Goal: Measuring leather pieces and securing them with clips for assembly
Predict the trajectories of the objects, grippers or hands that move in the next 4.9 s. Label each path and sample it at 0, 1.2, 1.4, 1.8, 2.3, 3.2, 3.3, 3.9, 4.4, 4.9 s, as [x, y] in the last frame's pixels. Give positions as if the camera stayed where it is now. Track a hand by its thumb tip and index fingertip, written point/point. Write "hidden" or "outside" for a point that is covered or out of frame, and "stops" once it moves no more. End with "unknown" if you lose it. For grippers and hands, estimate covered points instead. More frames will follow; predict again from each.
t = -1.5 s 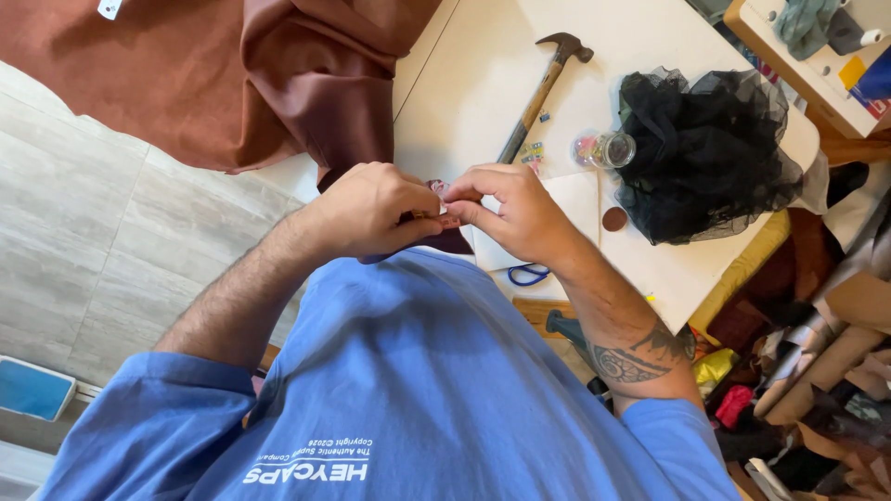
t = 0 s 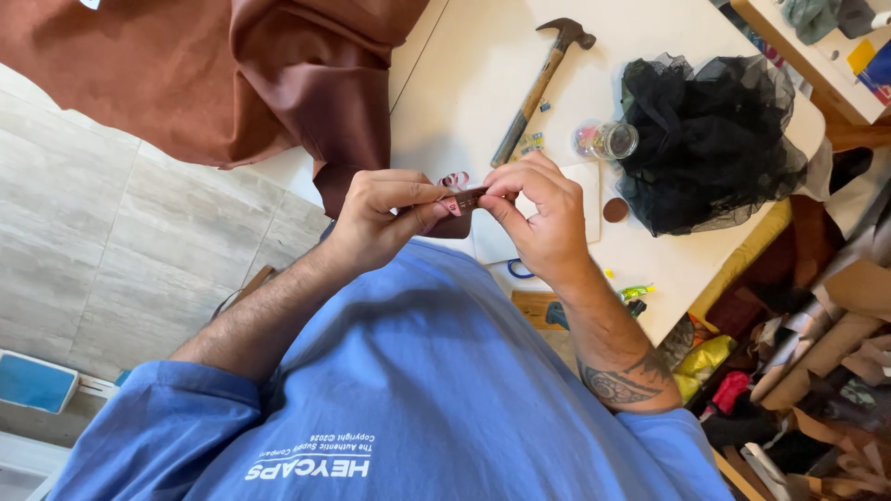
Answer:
small dark brown leather piece: [452, 223] [471, 191] [472, 197] [471, 192] [474, 200] [451, 197] [445, 203] [435, 172] [463, 186] [454, 203]
pink measuring tape: [461, 202] [471, 207] [473, 203] [473, 193] [477, 201] [475, 191] [468, 194] [461, 173] [467, 178] [456, 182]
blue sewing clip: hidden hidden hidden hidden hidden hidden hidden [525, 142] [485, 158] [456, 196]
left hand: [448, 202]/[450, 206] [436, 192]/[425, 201] [435, 184]/[424, 196] [433, 173]/[423, 185] [450, 189]/[438, 196] [427, 214]/[413, 215] [420, 216]/[403, 219] [421, 196]/[405, 196] [435, 197]/[413, 198] [451, 213]/[424, 207]
right hand: [477, 190]/[488, 198] [499, 209]/[509, 217] [500, 208]/[513, 214] [506, 192]/[520, 194] [507, 196]/[516, 199] [558, 145]/[557, 137] [542, 148]/[548, 139] [526, 137]/[531, 137] [488, 156]/[493, 144] [445, 198]/[475, 196]

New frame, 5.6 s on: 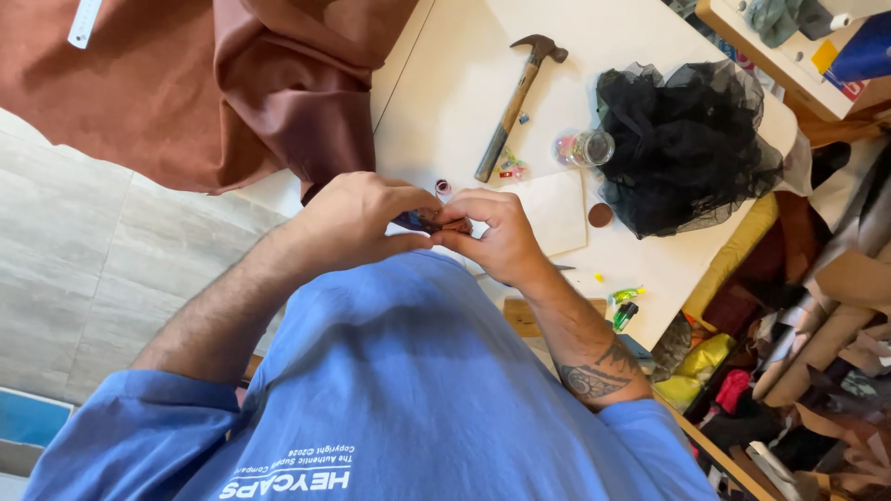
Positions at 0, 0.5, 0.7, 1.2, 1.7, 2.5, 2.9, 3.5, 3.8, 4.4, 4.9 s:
small dark brown leather piece: [434, 224] [439, 232] [441, 234] [446, 232] [426, 207] [433, 181] [436, 201] [439, 208] [454, 227] [455, 242] [464, 238]
pink measuring tape: [445, 218] [443, 229] [444, 231] [449, 232] [445, 201] [450, 184] [448, 194] [453, 203] [460, 217] [459, 240] [464, 238]
yellow sewing clip: hidden hidden hidden hidden hidden [517, 158] [515, 159] [505, 155] [470, 204] [467, 233] [467, 227]
left hand: [431, 242]/[426, 217] [414, 228]/[416, 226] [416, 229]/[414, 230] [435, 233]/[414, 233] [424, 221]/[396, 227] [438, 198]/[402, 202] [434, 210]/[407, 210] [442, 218]/[421, 219] [447, 229]/[422, 226] [448, 241]/[432, 238] [449, 235]/[442, 237]
right hand: [428, 238]/[433, 223] [453, 239]/[454, 220] [459, 233]/[457, 220] [456, 233]/[457, 226] [529, 148]/[529, 137] [508, 160]/[515, 147] [508, 162]/[517, 159] [507, 151]/[507, 144] [472, 205]/[497, 188] [469, 237]/[492, 220] [468, 223]/[486, 208]

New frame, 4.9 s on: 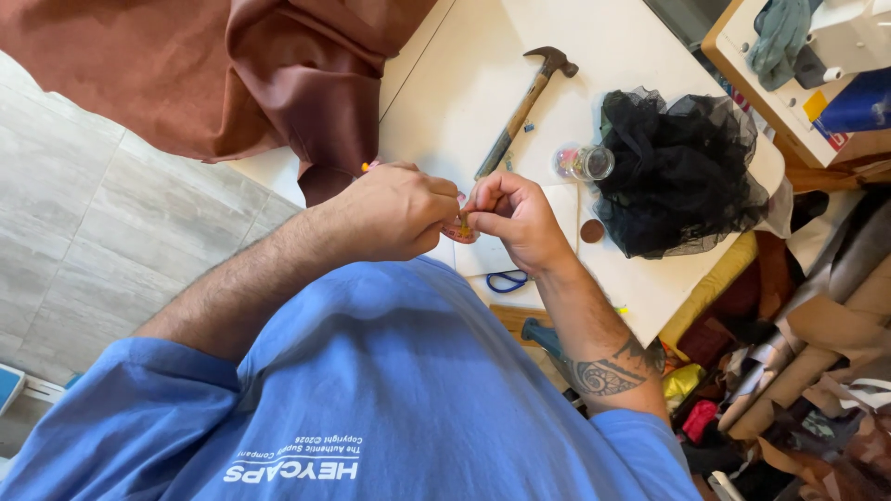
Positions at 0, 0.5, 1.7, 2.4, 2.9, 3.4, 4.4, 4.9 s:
small dark brown leather piece: [459, 232] [456, 228] [432, 207] [478, 207] [439, 236] [462, 228] [460, 241] [471, 240]
pink measuring tape: [459, 232] [459, 225] [439, 211] [476, 204] [459, 211] [461, 205] [473, 206] [476, 205]
yellow sewing clip: [464, 223] [469, 214] [461, 206] [534, 215] hidden hidden hidden hidden
left hand: [445, 228]/[437, 229] [460, 234]/[445, 227] [446, 234]/[437, 202] [432, 200]/[445, 150] [455, 209]/[483, 177] [460, 199]/[469, 181] [469, 199]/[476, 182] [473, 196]/[479, 197]
right hand: [465, 219]/[484, 206] [474, 207]/[504, 200] [451, 233]/[456, 189] [528, 232]/[532, 194] [467, 220]/[463, 207] [460, 210]/[479, 198] [470, 210]/[487, 211] [469, 210]/[491, 213]

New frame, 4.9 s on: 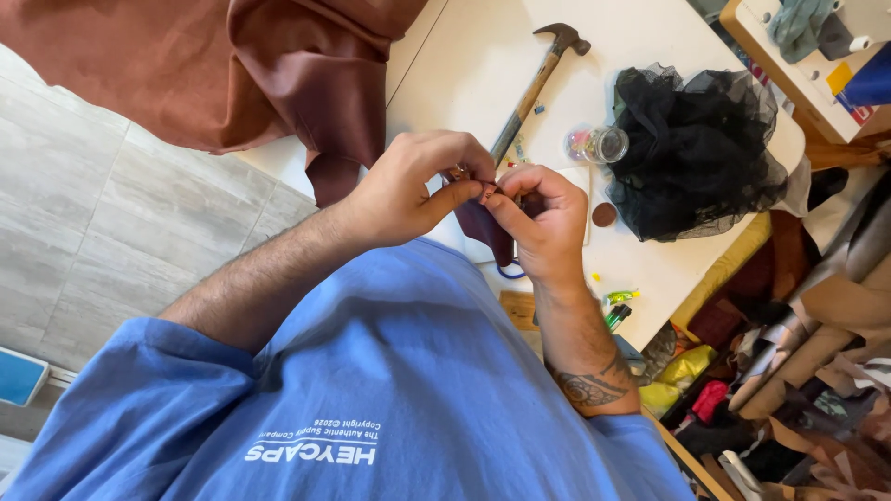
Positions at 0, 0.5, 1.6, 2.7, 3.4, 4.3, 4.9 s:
small dark brown leather piece: [483, 227] [486, 220] [492, 212] [456, 185] [466, 207] [463, 214] [456, 237]
pink measuring tape: [487, 191] [485, 189] [494, 185] [472, 141] [450, 183] [462, 187] [481, 197]
yellow sewing clip: hidden hidden [517, 190] [474, 162] hidden hidden hidden
blue sewing clip: hidden hidden hidden [482, 150] [474, 186] [489, 193] hidden
left hand: [485, 182]/[491, 182] [491, 189]/[490, 182] [483, 187]/[489, 175] [433, 160]/[439, 157] [462, 198]/[468, 171] [454, 179]/[472, 153] [476, 190]/[485, 172]
right hand: [480, 196]/[502, 198] [480, 193]/[501, 204] [552, 159]/[538, 159] [474, 148]/[482, 140] [458, 204]/[466, 172] [485, 204]/[498, 170] [481, 201]/[493, 199]

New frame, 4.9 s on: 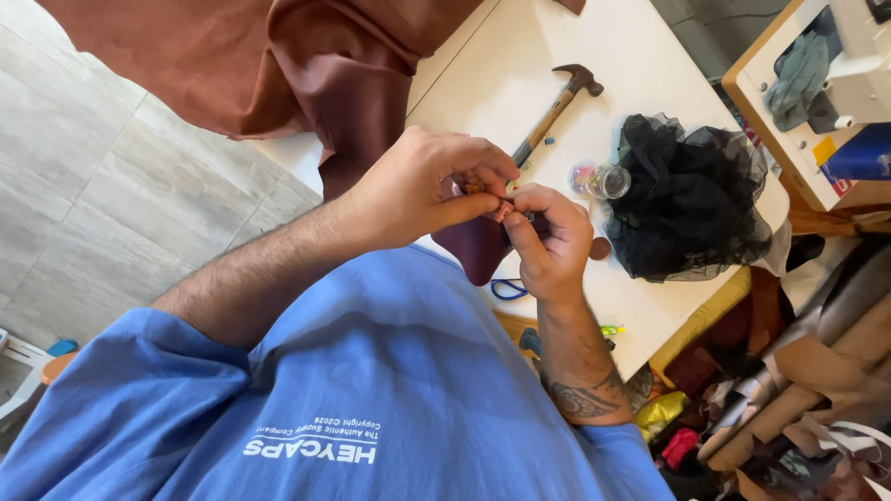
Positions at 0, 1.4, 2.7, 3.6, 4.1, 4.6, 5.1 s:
small dark brown leather piece: [473, 245] [523, 209] [500, 199] [483, 192] [484, 191] [482, 198] [489, 202]
pink measuring tape: [501, 210] [548, 182] [561, 187] [539, 169] [536, 155] [539, 152] [550, 173]
left hand: [500, 202]/[511, 186] [494, 143]/[510, 119] [557, 192]/[562, 185] [531, 164]/[526, 161] [526, 151]/[526, 152] [529, 156]/[529, 153] [537, 181]/[542, 180]
right hand: [500, 214]/[509, 214] [691, 261]/[681, 250] [633, 180]/[624, 152] [534, 174]/[553, 177] [536, 155]/[542, 170] [534, 148]/[544, 170] [594, 173]/[564, 104]

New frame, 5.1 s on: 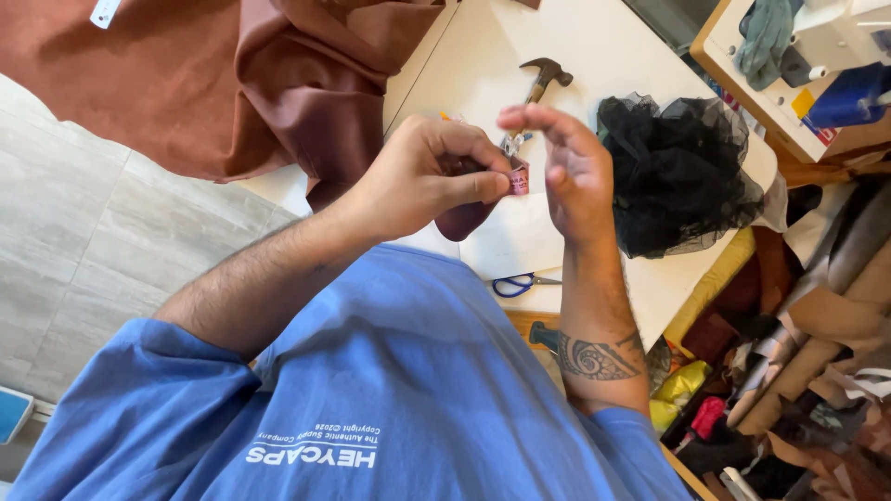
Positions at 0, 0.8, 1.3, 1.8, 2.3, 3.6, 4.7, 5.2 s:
small dark brown leather piece: [464, 216] [506, 196] [474, 206] [461, 215] [403, 108] [472, 157] [477, 130] [479, 130]
pink measuring tape: [518, 180] [524, 168] [512, 163] [533, 180] [429, 47] [482, 153] stops
blue sewing clip: hidden [489, 163] [494, 161] [498, 158] [502, 156] [493, 140] [497, 131] [494, 123]
yellow sewing clip: hidden [452, 192] [462, 196] [470, 199] [478, 201] [483, 202] [482, 196] [474, 193]
blue sewing clip: hidden [545, 145] [534, 137] [524, 131] [515, 125] [503, 100] [514, 110] [516, 108]
left hand: [507, 189]/[511, 188] [440, 196]/[470, 149] [493, 179]/[496, 167] [511, 205]/[509, 181] [313, 24]/[299, 29] [400, 124]/[409, 76] [484, 203]/[482, 185] [480, 196]/[480, 178]
right hand: [560, 173]/[525, 109] [601, 146]/[601, 147] [522, 158]/[538, 160] [557, 135]/[513, 117] [536, 157]/[491, 137] [482, 184]/[483, 145] [494, 195]/[485, 137] [481, 199]/[485, 129]

